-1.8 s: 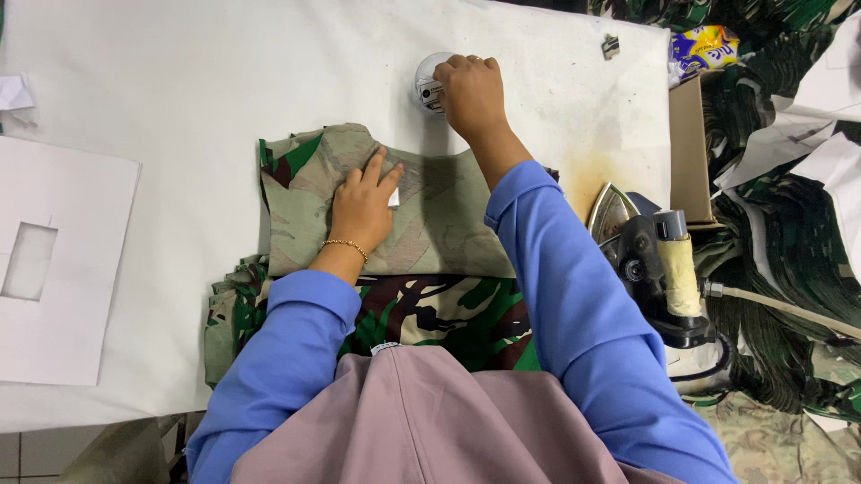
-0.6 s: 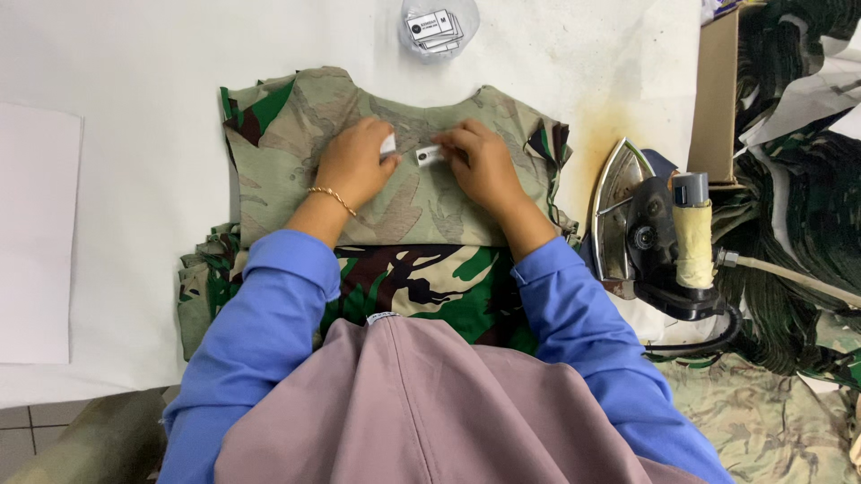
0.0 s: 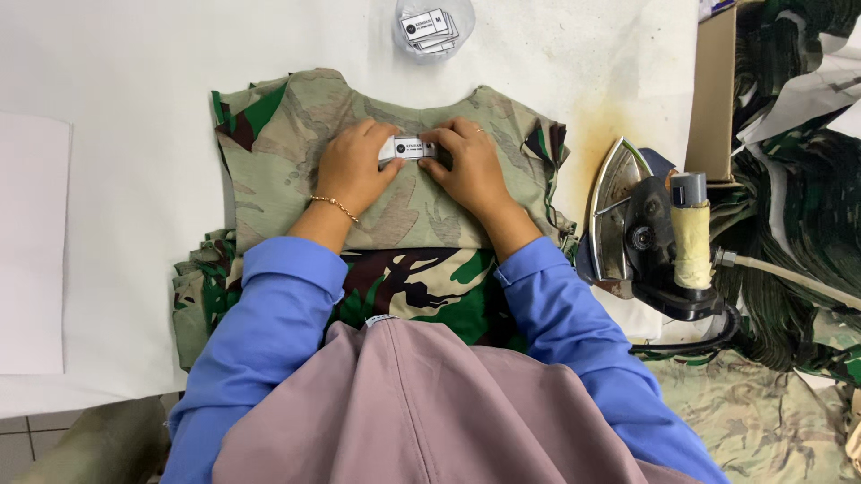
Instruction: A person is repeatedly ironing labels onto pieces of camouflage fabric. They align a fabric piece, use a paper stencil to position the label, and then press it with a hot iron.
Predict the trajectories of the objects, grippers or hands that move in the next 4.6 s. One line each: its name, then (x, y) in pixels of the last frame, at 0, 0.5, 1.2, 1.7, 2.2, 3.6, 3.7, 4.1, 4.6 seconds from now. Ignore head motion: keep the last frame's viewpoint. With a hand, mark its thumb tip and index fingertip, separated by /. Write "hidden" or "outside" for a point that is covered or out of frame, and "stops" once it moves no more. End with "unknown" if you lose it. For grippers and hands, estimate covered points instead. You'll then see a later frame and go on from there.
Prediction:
white printed size label: (414, 148) (415, 147) (415, 149) (421, 161) (421, 161) (558, 400) (623, 433) outside outside
stack of white labels: (386, 151) (388, 152) (372, 145) (237, 297) (232, 346) (387, 464) (423, 453) (491, 419) (497, 461)
steam iron with taped handle: (654, 235) (654, 235) (654, 235) (657, 243) (659, 237) (669, 250) stops
left hand: (401, 171)/(397, 141) (398, 170)/(398, 140) (388, 168)/(384, 132) (245, 276)/(265, 252) (211, 322)/(258, 297) outside/(405, 398) (437, 483)/(444, 389) (478, 452)/(527, 370) outside/(541, 432)
right hand: (421, 169)/(425, 145) (425, 166)/(427, 143) (438, 168)/(443, 144) (666, 210)/(674, 205) (682, 186)/(724, 182) (569, 400)/(579, 370) (626, 430)/(639, 406) outside outside

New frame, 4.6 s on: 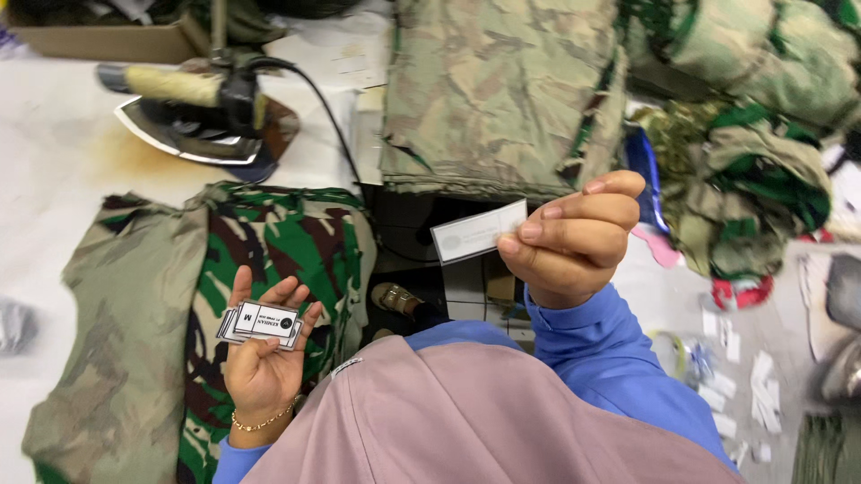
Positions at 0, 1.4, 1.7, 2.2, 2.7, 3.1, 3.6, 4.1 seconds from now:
white printed size label: (480, 231) (859, 382) outside (722, 347) (645, 245) (608, 231) (697, 242) (822, 362)
stack of white labels: (261, 324) (550, 254) (666, 301) (691, 310) (623, 222) (590, 213) (677, 213) (800, 319)
left hand: (279, 347)/(249, 279) (548, 287)/(563, 269) (682, 328)/(668, 328) (700, 338)/(698, 331) (629, 244)/(629, 239) (599, 234)/(598, 226) (682, 241)/(681, 232) (800, 356)/(801, 344)
right hand: (517, 231)/(506, 259) (852, 387)/outside outside (719, 346)/(730, 349) outside outside outside outside

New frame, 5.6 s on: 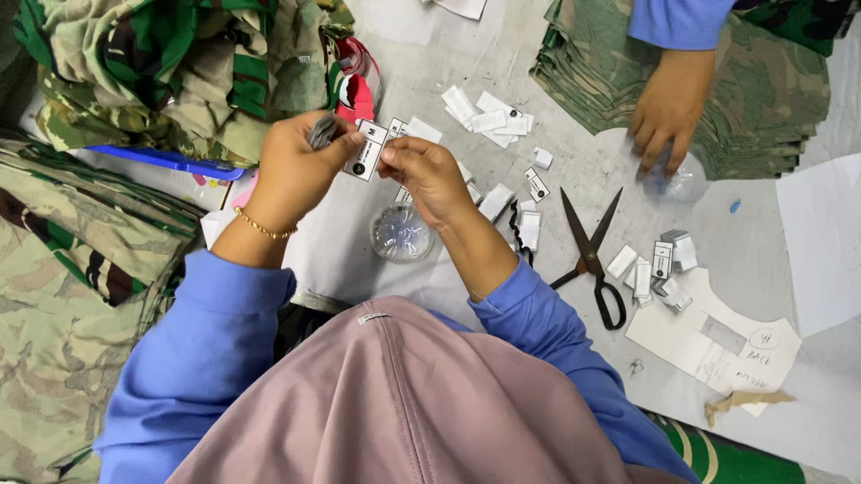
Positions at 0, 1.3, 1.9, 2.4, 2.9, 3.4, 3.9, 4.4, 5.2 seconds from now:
white printed size label: (365, 149) (381, 148) (383, 149) (387, 159) (390, 167) (398, 171) (397, 173) (398, 174) (433, 181)
stack of white labels: (323, 132) (321, 142) (313, 143) (317, 146) (329, 157) (331, 158) stops
left hand: (357, 138)/(358, 137) (371, 168)/(368, 148) (365, 169)/(358, 149) (360, 160)/(359, 144) (370, 174)/(367, 160) (374, 175)/(371, 161) stops
right hand: (387, 159)/(382, 157) (397, 149)/(395, 144) (397, 153)/(396, 148) (393, 157)/(392, 144) (399, 158)/(397, 149) (403, 155)/(401, 151) (406, 157)/(404, 152) stops

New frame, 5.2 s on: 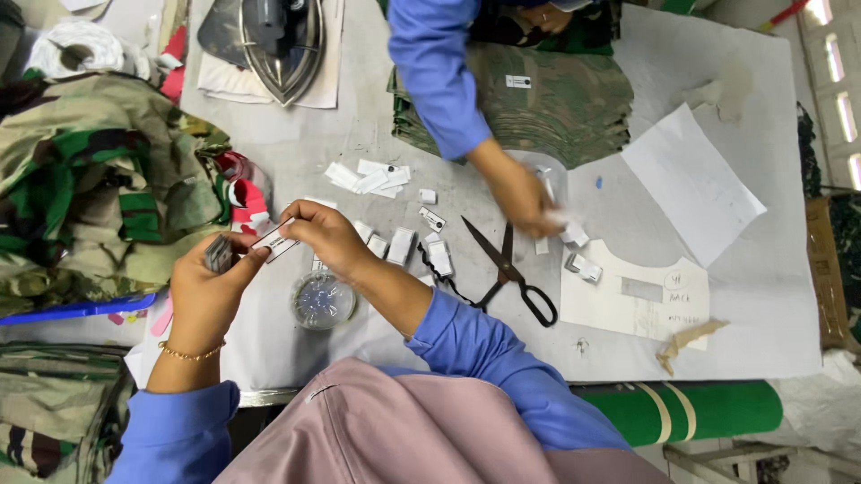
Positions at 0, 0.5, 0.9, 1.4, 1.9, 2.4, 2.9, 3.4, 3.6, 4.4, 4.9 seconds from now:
white printed size label: (277, 241) (351, 188) (374, 191) (370, 187) (333, 214) (281, 253) (239, 286) (180, 352) hidden hidden hidden
stack of white labels: (219, 254) (194, 267) (195, 292) (193, 300) (166, 340) (86, 476) outside outside outside outside outside
left hand: (264, 259)/(255, 249) (245, 266)/(233, 259) (243, 290)/(232, 284) (242, 300)/(232, 293) (213, 334)/(205, 327) (133, 448)/(130, 440) outside outside outside outside outside
right hand: (284, 235)/(277, 227) (361, 206)/(368, 214) (392, 209)/(394, 216) (386, 205)/(392, 212) (349, 214)/(350, 202) (301, 241)/(297, 229) (279, 264)/(274, 261) outside outside outside outside

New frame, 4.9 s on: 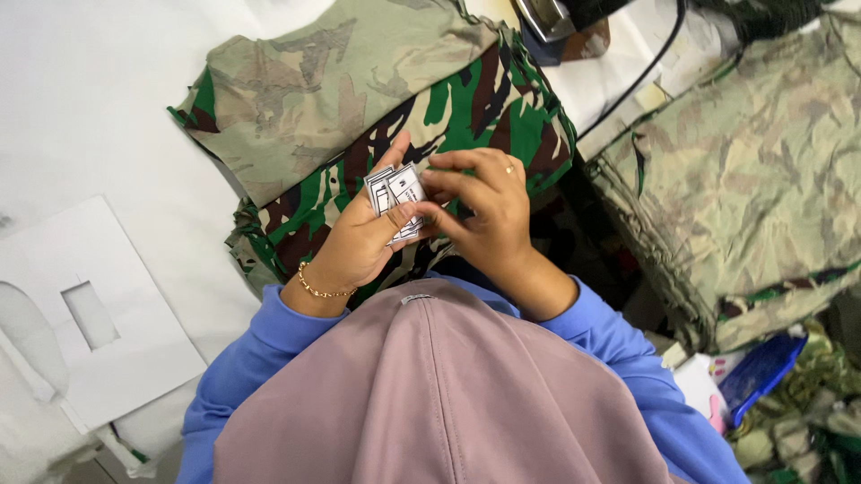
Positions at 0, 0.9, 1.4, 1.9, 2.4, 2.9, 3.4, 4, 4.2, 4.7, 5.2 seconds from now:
stack of white labels: (396, 202) (442, 162) (367, 161) (320, 128) (299, 62) (301, 70) (302, 70) (174, 101) (251, 136) (278, 213) (286, 221)
white printed size label: (406, 192) (441, 154) (428, 121) (373, 105) (323, 57) stops
steam iron with taped handle: (565, 13) (565, 13) (565, 13) (565, 13) (565, 13) (565, 13) (565, 13) (565, 13) (565, 13) outside (336, 46)
left hand: (416, 208)/(406, 138) (457, 164)/(415, 109) (400, 152)/(392, 137) (351, 118)/(340, 121) (317, 74)/(298, 50) (315, 81)/(300, 54) (314, 82)/(302, 55) (198, 105)/(168, 83) (269, 135)/(254, 111) (282, 205)/(286, 176) (281, 215)/(290, 180)
right hand: (413, 209)/(422, 184) (465, 153)/(466, 132) (441, 115)/(435, 107) (383, 91)/(381, 88) (333, 51)/(327, 33) (331, 56)/(319, 36) (336, 57)/(323, 34) outside (449, 2)/outside outside (299, 48)/(298, 15)

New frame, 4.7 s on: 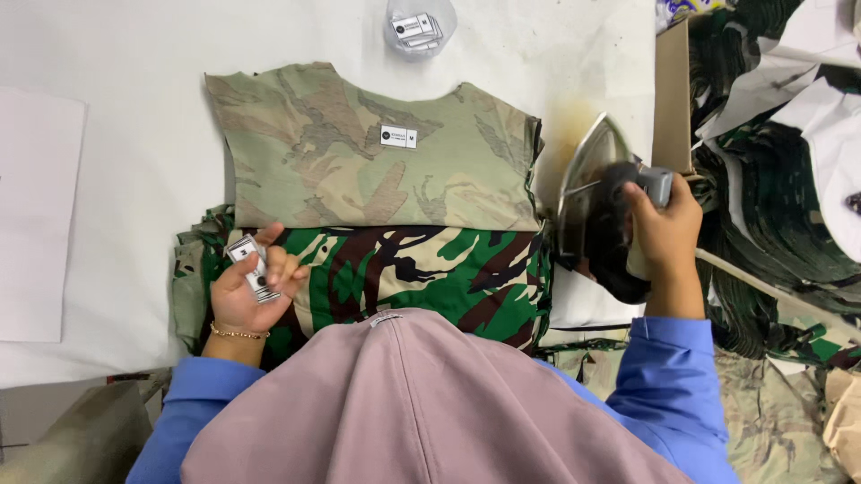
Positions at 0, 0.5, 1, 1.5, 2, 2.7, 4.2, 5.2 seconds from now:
stack of white labels: (253, 268) (256, 267) (251, 266) (263, 263) (205, 362) (109, 381) (241, 240) (251, 247)
steam iron with taped handle: (612, 215) (413, 142) (558, 154) (623, 225) (619, 239) (619, 239) (616, 218) (405, 138)
camouflage fabric piece: (397, 273) (397, 273) (397, 273) (397, 273) (386, 273) (359, 238) (384, 240) (391, 236)
left hand: (262, 263)/(286, 236) (255, 258)/(288, 232) (256, 259)/(286, 230) (263, 253)/(282, 240) (212, 343)/(223, 331) (154, 374)/(152, 366) (254, 239)/(247, 233) (259, 241)/(255, 237)
right hand: (633, 188)/(647, 181) (381, 146)/(400, 115) (543, 115)/(571, 117) (607, 194)/(634, 176) (353, 360)/(361, 350) (375, 265)/(351, 266) (576, 201)/(600, 187) (400, 149)/(437, 119)

